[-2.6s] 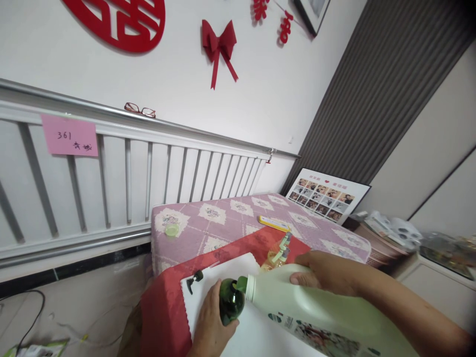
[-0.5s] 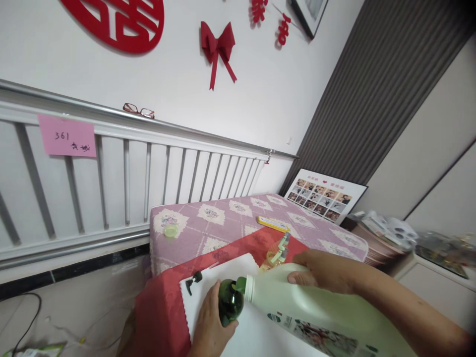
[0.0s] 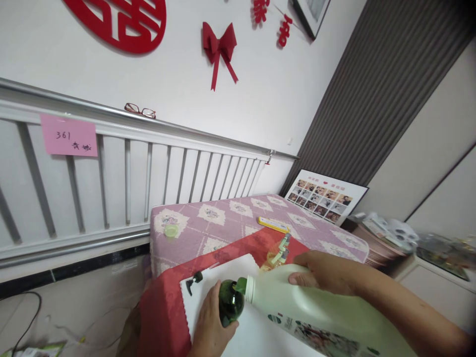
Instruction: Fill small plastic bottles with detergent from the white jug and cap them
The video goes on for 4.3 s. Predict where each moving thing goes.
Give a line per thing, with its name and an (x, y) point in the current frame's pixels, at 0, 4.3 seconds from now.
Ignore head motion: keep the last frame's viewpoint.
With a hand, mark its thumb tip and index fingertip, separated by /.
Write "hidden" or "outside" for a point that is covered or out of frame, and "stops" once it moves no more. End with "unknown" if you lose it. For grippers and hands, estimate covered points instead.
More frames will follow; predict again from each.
white detergent jug: (320, 312) (257, 264)
dark green small bottle: (231, 303) (240, 313)
black pump cap: (193, 281) (215, 290)
left hand: (229, 323)/(217, 283) (210, 291)/(211, 293)

